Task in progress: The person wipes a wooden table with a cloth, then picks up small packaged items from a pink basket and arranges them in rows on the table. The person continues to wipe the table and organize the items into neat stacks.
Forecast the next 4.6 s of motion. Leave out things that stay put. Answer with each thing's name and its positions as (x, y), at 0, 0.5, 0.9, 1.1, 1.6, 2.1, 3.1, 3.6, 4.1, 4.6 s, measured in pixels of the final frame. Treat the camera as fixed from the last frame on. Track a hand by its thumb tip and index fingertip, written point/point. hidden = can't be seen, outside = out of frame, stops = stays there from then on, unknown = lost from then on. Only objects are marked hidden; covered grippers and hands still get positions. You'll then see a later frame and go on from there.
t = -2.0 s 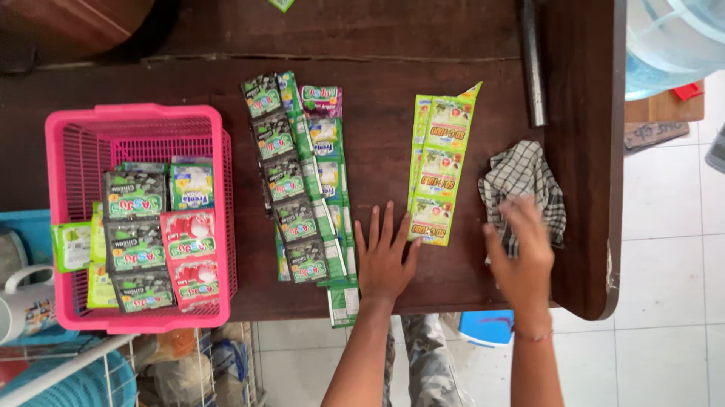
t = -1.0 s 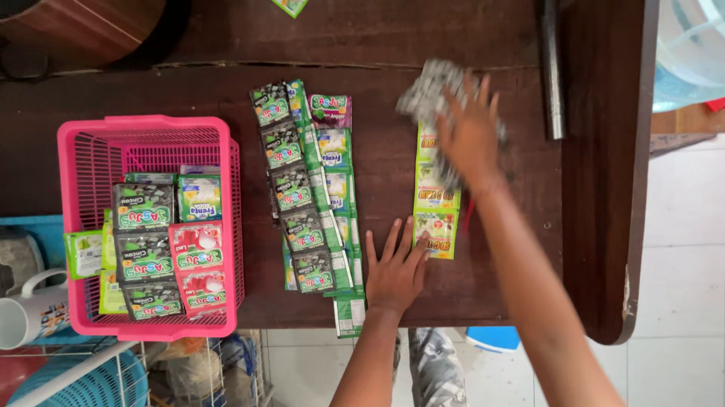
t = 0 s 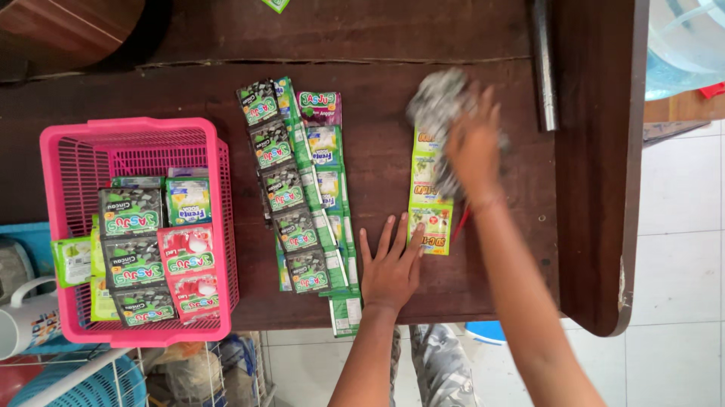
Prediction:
black and white checkered cloth: (449, 122) (427, 247) (448, 122) (464, 117) (435, 260) (522, 139) (528, 228) (528, 228) (514, 190) (420, 259)
yellow-green sachet strip: (428, 183) (428, 183) (428, 183) (428, 183) (428, 183) (428, 183) (438, 191) (484, 345) (434, 208) (434, 208)
left hand: (419, 251)/(421, 225) (415, 264)/(414, 252) (416, 249)/(421, 223) (419, 249)/(423, 225) (418, 263)/(419, 240) (418, 255)/(400, 223) (410, 258)/(401, 229) (393, 254)/(392, 230) (429, 265)/(411, 232) (421, 271)/(416, 246)
right hand: (455, 120)/(456, 101) (436, 249)/(434, 226) (450, 118)/(451, 99) (466, 106)/(471, 87) (445, 270)/(446, 247) (513, 131)/(528, 107) (448, 267)/(439, 247) (545, 250)/(532, 228) (480, 209)/(496, 182) (424, 260)/(424, 238)

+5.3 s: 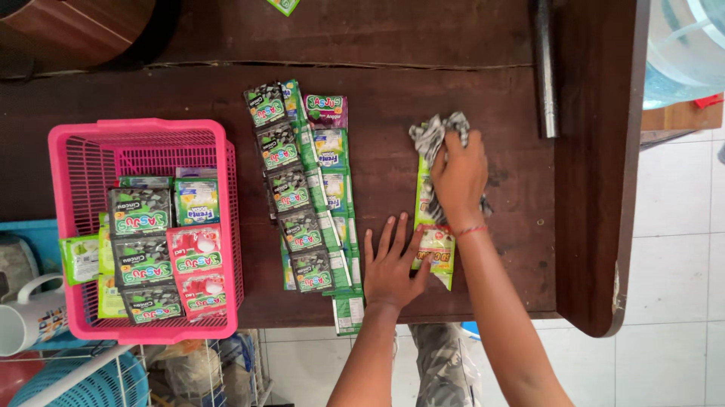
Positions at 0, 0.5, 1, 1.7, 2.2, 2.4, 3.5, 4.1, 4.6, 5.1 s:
black and white checkered cloth: (444, 153) (463, 74) (433, 256) (444, 207) (465, 111) (482, 100) (495, 109) stops
yellow-green sachet strip: (428, 208) (428, 208) (428, 208) (428, 208) (428, 208) (428, 208) (479, 264) (257, 336) (144, 328) (198, 268)
left hand: (428, 256)/(421, 225) (427, 255)/(419, 225) (428, 267)/(421, 232) (425, 261)/(419, 227) (424, 257)/(416, 225) (423, 257)/(413, 224) (416, 268)/(409, 237) (212, 336)/(222, 321) (54, 372)/(39, 319) (144, 234)/(134, 200)
right hand: (442, 150)/(445, 139) (467, 61)/(471, 48) (428, 259)/(435, 248) (438, 188)/(445, 191) (465, 80)/(478, 81) (472, 94)/(505, 76) (479, 285)/(477, 271) (236, 386)/(239, 342) (111, 376)/(115, 336) (254, 267)/(278, 245)

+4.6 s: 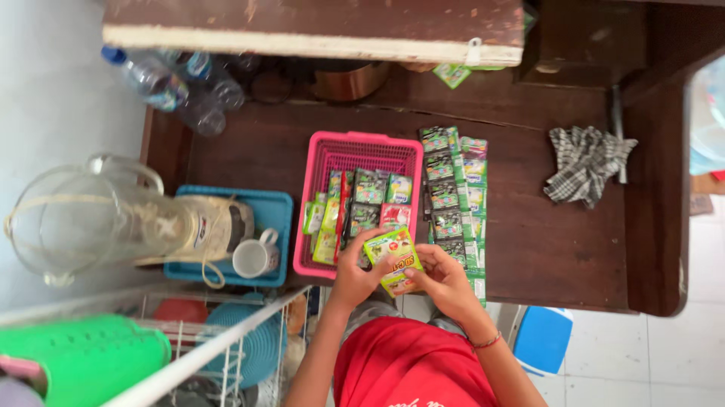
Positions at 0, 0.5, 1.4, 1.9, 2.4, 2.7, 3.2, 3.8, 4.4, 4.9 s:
black and white checkered cloth: (587, 163) (587, 163) (587, 163) (587, 163) (587, 163) (587, 163) (587, 163) (587, 163) (586, 189) (534, 245)
yellow-green sachet strip: (395, 260) (386, 243) (392, 215) (385, 232) stops
black sachet strip: (443, 194) (443, 194) (447, 200) (597, 268) (689, 286) (696, 301) (718, 289) (571, 238) (529, 216) (529, 216)
left hand: (395, 258)/(383, 231) (393, 206)/(385, 187) (413, 248)/(413, 221) (528, 256)/(539, 227) (665, 295)/outside (701, 316)/outside (704, 360)/(688, 323) (555, 278)/(538, 258) (525, 257)/(519, 232) (537, 260)/(537, 235)
right hand: (409, 271)/(408, 250) (440, 240)/(454, 228) (448, 238)/(457, 234) (644, 318)/(644, 282) outside (657, 309)/(646, 296) (722, 306)/(717, 292) (596, 212)/(597, 195) (576, 204)/(574, 193) (546, 255)/(543, 239)

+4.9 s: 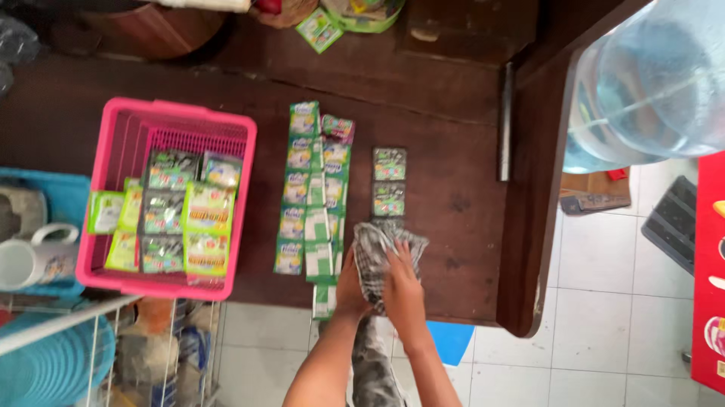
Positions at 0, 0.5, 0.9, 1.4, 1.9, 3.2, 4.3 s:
black and white checkered cloth: (385, 256) (393, 205) (429, 171) (398, 271) (393, 158) (407, 166) (394, 158)
left hand: (391, 272)/(390, 244) (381, 269)/(372, 239) stops
right hand: (390, 270)/(388, 251) (381, 204)/(386, 185) (422, 167)/(431, 151) (406, 267)/(409, 251) (396, 153)/(398, 137) (412, 148)/(416, 131) (393, 140)/(395, 124)

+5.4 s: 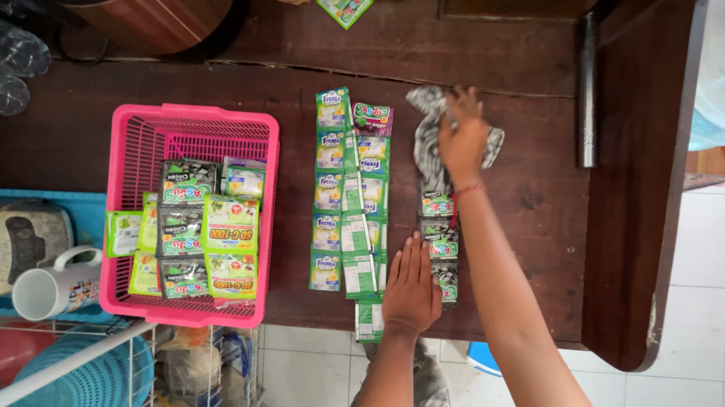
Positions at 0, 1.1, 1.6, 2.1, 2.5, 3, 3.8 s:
black and white checkered cloth: (446, 133) (449, 128) (440, 256) (494, 144) (533, 160) stops
black sachet strip: (437, 219) (437, 219) (437, 219) (437, 219) (437, 219) (442, 221) (450, 230)
left hand: (433, 279)/(422, 242) (436, 275)/(426, 238) (448, 292)/(436, 251) (435, 279)/(424, 241) (436, 278)/(424, 242) (454, 286)/(423, 245) (468, 287)/(448, 269)
right hand: (446, 112)/(448, 91) (440, 105)/(437, 84) (438, 247)/(427, 225) (483, 125)/(483, 106) (452, 187)/(482, 170) (424, 198)/(455, 182) (437, 188)/(453, 176)

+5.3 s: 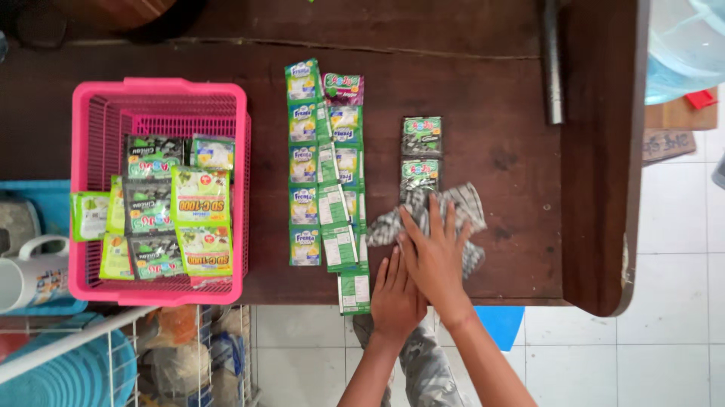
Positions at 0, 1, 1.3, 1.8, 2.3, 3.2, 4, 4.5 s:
black and white checkered cloth: (433, 226) (427, 235) (424, 162) (448, 137) (442, 196) (449, 248) (468, 167) (427, 244)
right hand: (403, 237)/(403, 209) (407, 245)/(400, 222) (408, 172)/(396, 150) (446, 148)/(449, 125) (420, 205)/(418, 184) (428, 255)/(427, 237) (445, 165)/(450, 145) (412, 255)/(401, 232)

